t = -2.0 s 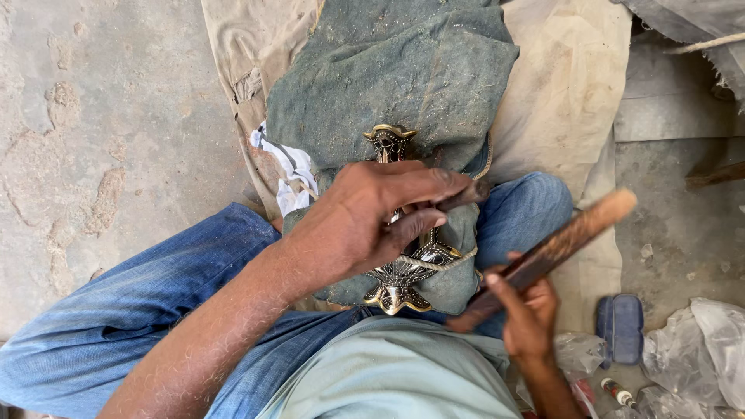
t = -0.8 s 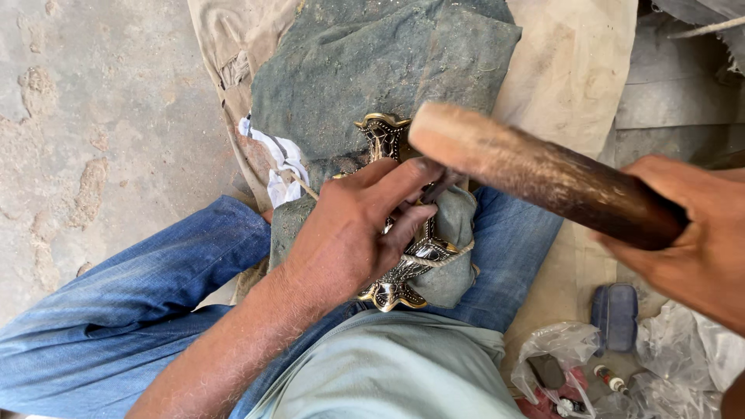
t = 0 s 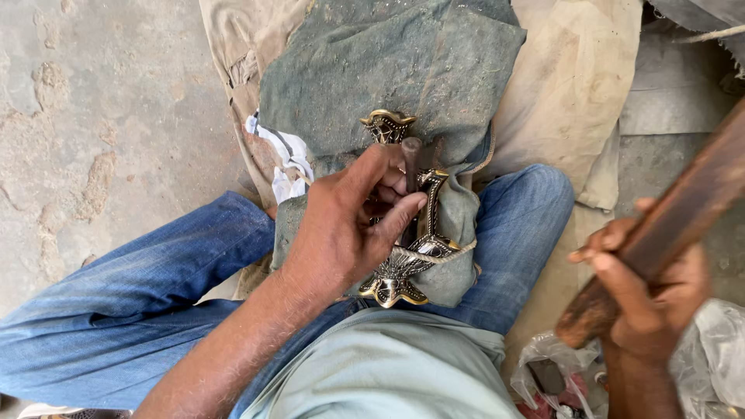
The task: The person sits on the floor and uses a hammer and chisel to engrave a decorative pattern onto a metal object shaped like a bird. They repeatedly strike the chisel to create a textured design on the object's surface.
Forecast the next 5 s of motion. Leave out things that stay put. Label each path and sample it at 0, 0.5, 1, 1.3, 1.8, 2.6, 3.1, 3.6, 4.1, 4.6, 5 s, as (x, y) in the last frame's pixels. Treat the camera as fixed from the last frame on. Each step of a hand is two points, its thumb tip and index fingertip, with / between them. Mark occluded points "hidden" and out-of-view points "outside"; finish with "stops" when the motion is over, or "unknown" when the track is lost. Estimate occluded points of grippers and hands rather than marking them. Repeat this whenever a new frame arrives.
wooden mallet stick: (663, 227) (629, 60) (556, 143) (556, 205) (554, 290) (627, 267) (567, 271) (561, 260) (661, 221) (497, 137) (484, 94)
small metal chisel: (411, 175) (425, 166) (451, 175) (467, 202) (474, 251) (490, 222) (481, 226) (476, 236) (453, 188) (394, 179) (410, 180)
left hand: (423, 203)/(406, 167) (426, 202)/(422, 149) (439, 207)/(454, 161) (442, 224)/(486, 182) (463, 235)/(503, 249) (455, 214)/(511, 210) (457, 209)/(519, 213) (461, 207)/(497, 221) (437, 212)/(466, 172) (405, 201)/(385, 163) (409, 210)/(401, 167)
right hand: (605, 259)/(642, 212) (596, 168)/(598, 109) (602, 218)/(602, 188) (596, 258)/(604, 223) (517, 287)/(547, 294) (502, 280)/(527, 269) (499, 304)/(523, 293) (504, 294)/(529, 285) (572, 225)/(614, 182) (564, 167)/(541, 102) (533, 173)/(525, 104)

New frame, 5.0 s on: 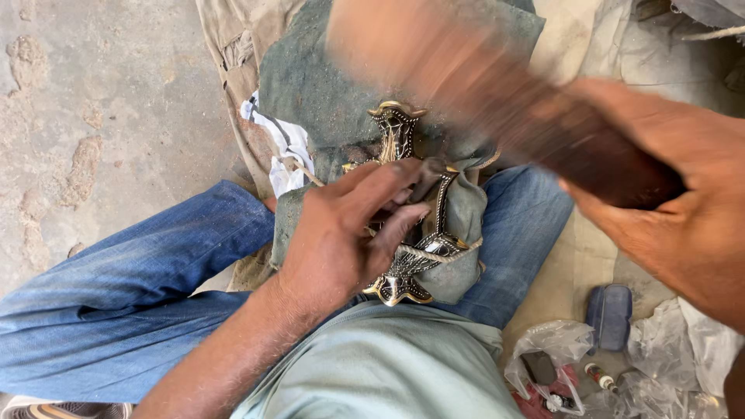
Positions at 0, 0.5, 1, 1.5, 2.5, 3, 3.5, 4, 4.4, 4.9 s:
wooden mallet stick: (506, 99) (496, 89) (609, 221) (600, 261) (653, 237) (519, 79) (713, 99) (532, 39) (454, 143) (536, 42)
small metal chisel: (424, 184) (358, 196) (492, 195) (504, 219) (478, 175) (426, 161) (413, 160) (372, 169) (386, 165) (404, 159)
left hand: (421, 214)/(415, 170) (391, 201)/(358, 173) (474, 215)/(522, 179) (478, 198)/(537, 204) (457, 193)/(500, 150) (421, 196)/(420, 141) (427, 188)/(409, 137) (404, 186)/(368, 156) (414, 189)/(388, 177) (422, 183)/(403, 148)
right hand: (553, 182)/(550, 112) (592, 161)/(609, 99) (535, 283)/(572, 241) (503, 295)/(536, 280) (571, 228)/(601, 211) (576, 172)/(587, 107) (598, 164)/(661, 90) (669, 143)/(659, 97) (636, 177)/(600, 104) (606, 153)/(592, 89)

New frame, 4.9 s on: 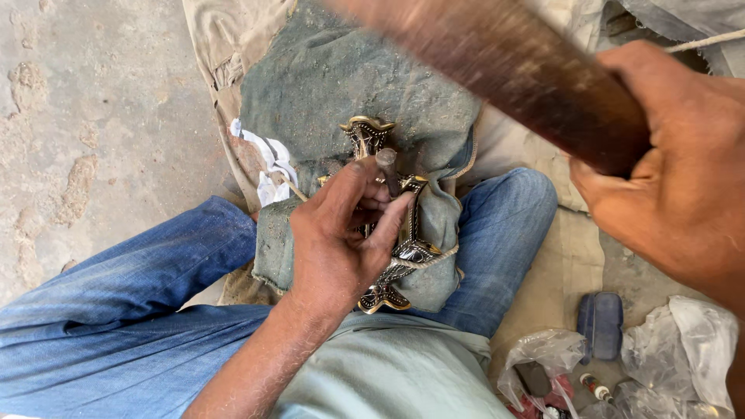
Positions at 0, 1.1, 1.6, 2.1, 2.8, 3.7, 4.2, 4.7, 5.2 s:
wooden mallet stick: (506, 64) (620, 194) (621, 291) (583, 211) (457, 139) (671, 127) (635, 200) (548, 262) (626, 283)
small metal chisel: (390, 177) (465, 209) (473, 246) (410, 204) (390, 203) (435, 190) (469, 216) (478, 251) (475, 250)
left hand: (408, 199)/(388, 167) (448, 223)/(492, 189) (455, 220)/(500, 232) (421, 231)/(411, 195) (408, 217)/(385, 192) (426, 223)/(435, 178) (445, 224)/(476, 201) (455, 235)/(482, 239) (454, 225)/(492, 232)
right hand: (582, 164)/(562, 105) (523, 248)/(543, 230) (508, 276)/(528, 272) (503, 265)/(517, 250) (603, 203)/(581, 132) (588, 191)/(600, 155) (538, 274)/(552, 259) (515, 284)/(525, 282) (516, 280)/(531, 278)

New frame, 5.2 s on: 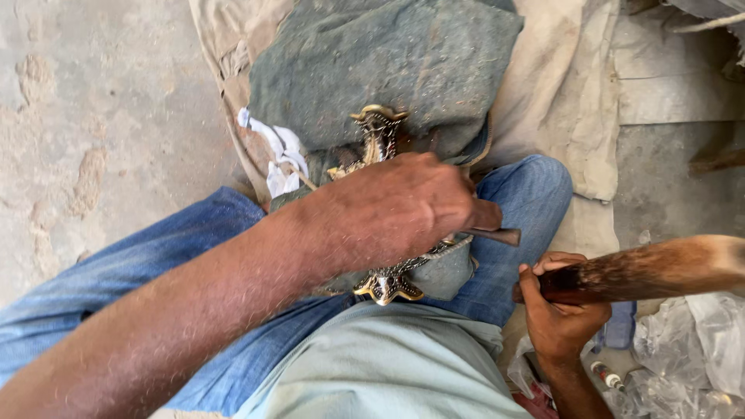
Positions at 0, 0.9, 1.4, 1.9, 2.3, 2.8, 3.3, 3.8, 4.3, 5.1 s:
wooden mallet stick: (640, 271) (605, 81) (429, 96) (675, 195) (597, 251) (562, 234) (582, 163) (534, 119) (543, 56) hidden
small metal chisel: (489, 234) (385, 161) (399, 159) (452, 162) (476, 194) (478, 197) (456, 171) (405, 158) (400, 160) (336, 197)
left hand: (467, 209)/(506, 216) (412, 178)/(382, 153) (415, 177)/(391, 150) (435, 197)/(452, 145) (451, 197)/(499, 181) (445, 183)/(506, 177) (436, 186)/(477, 154) (412, 182)/(398, 144) (408, 186)/(389, 142) (340, 249)/(352, 206)
right hand: (526, 267)/(541, 265) (608, 169)/(642, 124) (555, 116)/(532, 50) (610, 213)/(659, 166) (511, 292)/(535, 268) (534, 273)/(555, 264) (536, 226)/(559, 210) (579, 145)/(577, 72) (585, 146)/(582, 79) (455, 275)/(459, 259)

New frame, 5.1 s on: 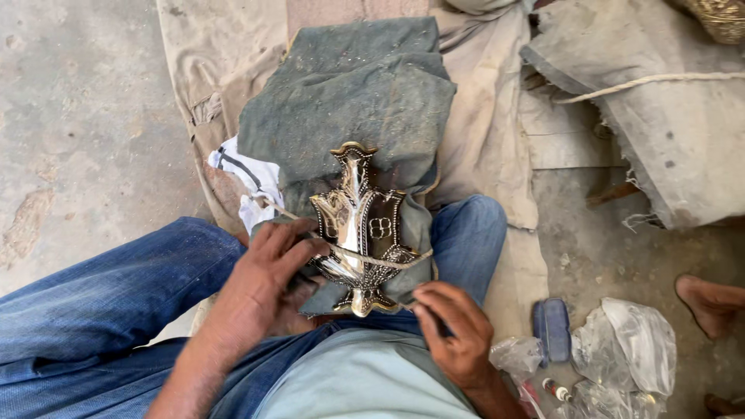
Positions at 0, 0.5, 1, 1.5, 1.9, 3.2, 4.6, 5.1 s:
wooden mallet stick: hidden hidden hidden hidden hidden (538, 249) (487, 292) (529, 274)
small metal chisel: (309, 236) (296, 244) (232, 238) (235, 221) (329, 182) (445, 201) (460, 240) (455, 216)
left hand: (312, 286)/(324, 244) (312, 265)/(320, 217) (245, 254)/(252, 229) (233, 239)/(247, 211) (343, 208)/(340, 195) (433, 218)/(460, 194) (447, 221)/(474, 233) (445, 194)/(479, 201)
right hand: (419, 307)/(422, 290) (384, 304)/(382, 292) (392, 299)/(386, 283) (458, 275)/(454, 262) (412, 220)/(410, 200) (483, 291)/(512, 273) (449, 311)/(469, 301) (462, 297)/(473, 295)

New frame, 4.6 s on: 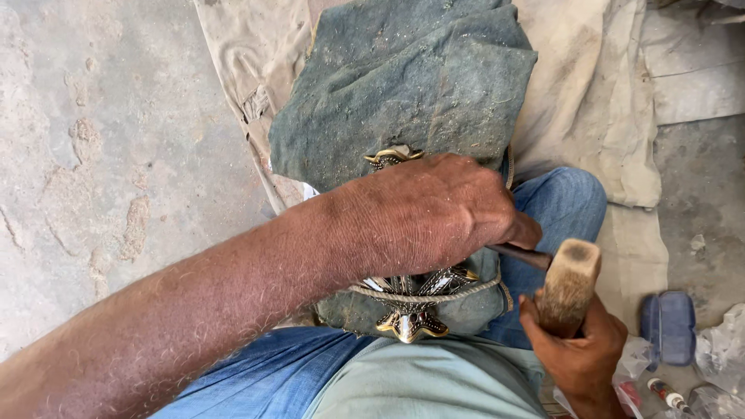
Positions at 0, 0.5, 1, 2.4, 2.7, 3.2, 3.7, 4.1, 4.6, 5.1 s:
wooden mallet stick: (567, 289) (626, 272) (648, 231) (571, 226) (636, 257) (550, 273) (556, 279) (656, 210) (447, 139) (344, 150)
small metal chisel: (518, 253) (506, 231) (484, 207) (497, 225) (503, 241) (505, 273) (481, 281) (383, 216) (391, 215) (367, 238)
left hand: (499, 231)/(537, 241) (490, 204)/(540, 209) (455, 228)/(501, 190) (443, 232)/(488, 209) (475, 244)/(510, 221) (483, 252)/(523, 255) (468, 257)/(516, 265) (403, 239)/(380, 221) (405, 244)/(381, 206) (396, 245)/(369, 247)
right hand: (518, 307)/(543, 298) (533, 295)/(548, 294) (553, 272)/(571, 266) (563, 292)/(572, 254) (545, 300)/(563, 278) (511, 308)/(527, 292) (498, 304)/(515, 290) (569, 275)/(613, 218) (576, 193)/(521, 116) (564, 244)/(473, 139)

